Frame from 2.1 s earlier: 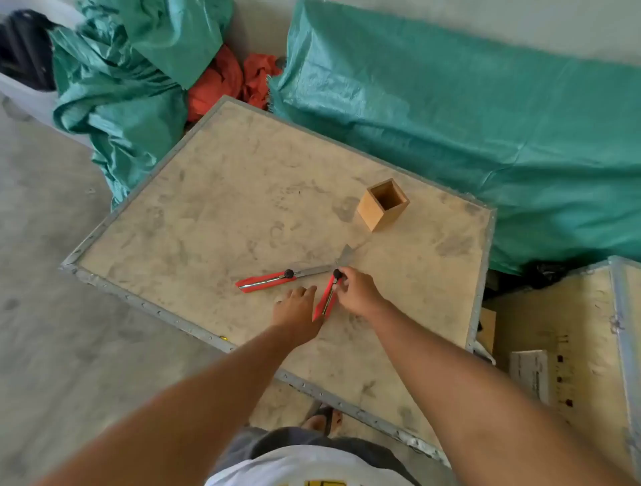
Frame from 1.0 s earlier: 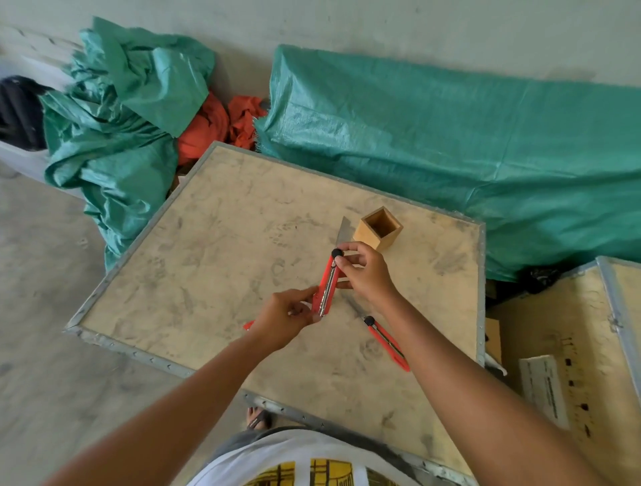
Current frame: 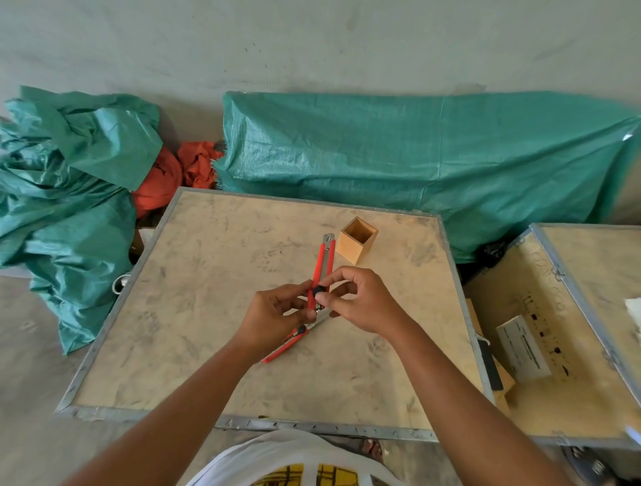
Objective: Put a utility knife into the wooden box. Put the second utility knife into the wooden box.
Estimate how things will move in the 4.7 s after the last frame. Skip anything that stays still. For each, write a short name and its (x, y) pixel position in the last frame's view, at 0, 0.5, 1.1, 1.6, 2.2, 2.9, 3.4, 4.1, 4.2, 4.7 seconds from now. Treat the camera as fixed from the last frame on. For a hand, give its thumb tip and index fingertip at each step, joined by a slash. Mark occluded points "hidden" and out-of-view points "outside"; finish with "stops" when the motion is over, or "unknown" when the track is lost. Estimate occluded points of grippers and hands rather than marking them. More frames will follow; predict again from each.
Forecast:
red utility knife: (322, 272) (342, 268) (365, 239) (378, 213) (365, 230) stops
red utility knife: (286, 344) (286, 344) (286, 344) (286, 344) (286, 344) (286, 344) (281, 338) (314, 299) (324, 289) (395, 263)
left hand: (312, 315)/(313, 284) (336, 311)/(334, 279) (358, 275)/(361, 245) (368, 240)/(344, 218) (361, 244)/(342, 224) (295, 311)/(285, 297) (273, 364)/(278, 346) (307, 334)/(308, 308) (317, 325)/(316, 299) (380, 306)/(379, 282)
right hand: (316, 294)/(319, 286) (335, 291)/(341, 280) (371, 243)/(368, 232) (382, 218)/(380, 207) (376, 228)/(372, 217) (319, 302)/(316, 292) (297, 337)/(299, 327) (332, 280)/(331, 274) (341, 270)/(338, 263) (385, 273)/(377, 262)

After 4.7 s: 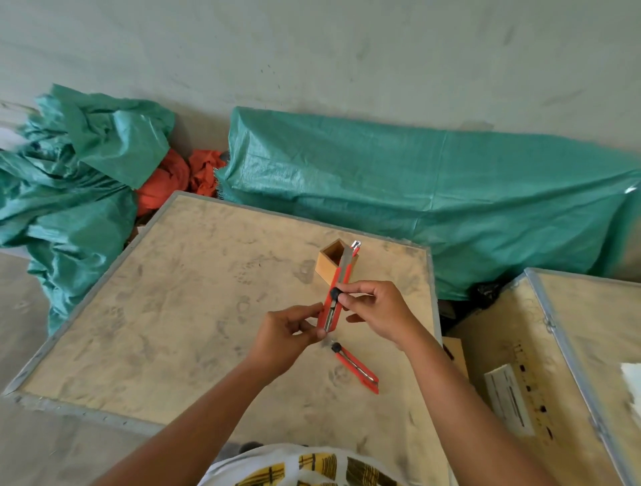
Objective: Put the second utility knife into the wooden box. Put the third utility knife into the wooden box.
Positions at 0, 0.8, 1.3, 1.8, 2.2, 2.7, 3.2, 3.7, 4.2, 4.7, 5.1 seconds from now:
red utility knife: (338, 289) (324, 285) (329, 284) (340, 282) (359, 250) (346, 247) (340, 250) stops
red utility knife: (356, 367) (356, 367) (356, 367) (356, 367) (356, 367) (356, 367) (356, 367) (356, 367) (350, 373) (347, 367) (324, 318)
left hand: (326, 332)/(327, 306) (322, 338)/(321, 304) (318, 334)/(322, 301) (327, 313)/(331, 288) (340, 268)/(342, 253) (343, 267)/(331, 250) (342, 266)/(328, 247) (323, 318)/(318, 303) (325, 333)/(325, 327) (327, 320)/(330, 312) (314, 331)/(310, 313)
right hand: (340, 299)/(334, 287) (323, 316)/(321, 303) (318, 311)/(328, 304) (345, 285)/(345, 269) (362, 249)/(361, 236) (349, 247)/(345, 239) (353, 251)/(348, 241) (356, 315)/(352, 307) (340, 355)/(333, 345) (340, 343)/(334, 331) (329, 295)/(331, 281)

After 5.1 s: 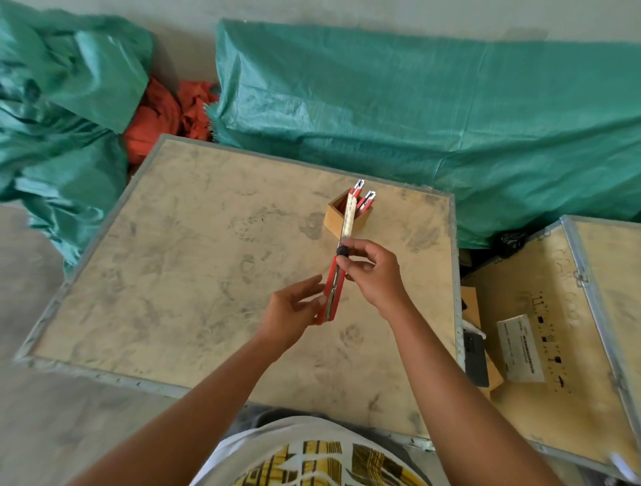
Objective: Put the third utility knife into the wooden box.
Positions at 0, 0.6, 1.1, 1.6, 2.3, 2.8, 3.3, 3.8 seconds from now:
red utility knife: (334, 285) (299, 291) (300, 276) (314, 266) (347, 237) (369, 187) (354, 198) (360, 195)
left hand: (323, 300)/(319, 280) (282, 310)/(290, 294) (284, 300)/(295, 285) (300, 290)/(309, 275) (329, 258)/(338, 244) (344, 199)/(348, 192) (353, 220)/(347, 194) (355, 215)/(348, 195)
right hand: (339, 260)/(341, 244) (306, 284)/(300, 270) (300, 296)/(293, 280) (309, 289)/(311, 277) (352, 234)/(350, 224) (376, 189)/(375, 175) (360, 199)/(356, 189) (364, 205)/(363, 190)

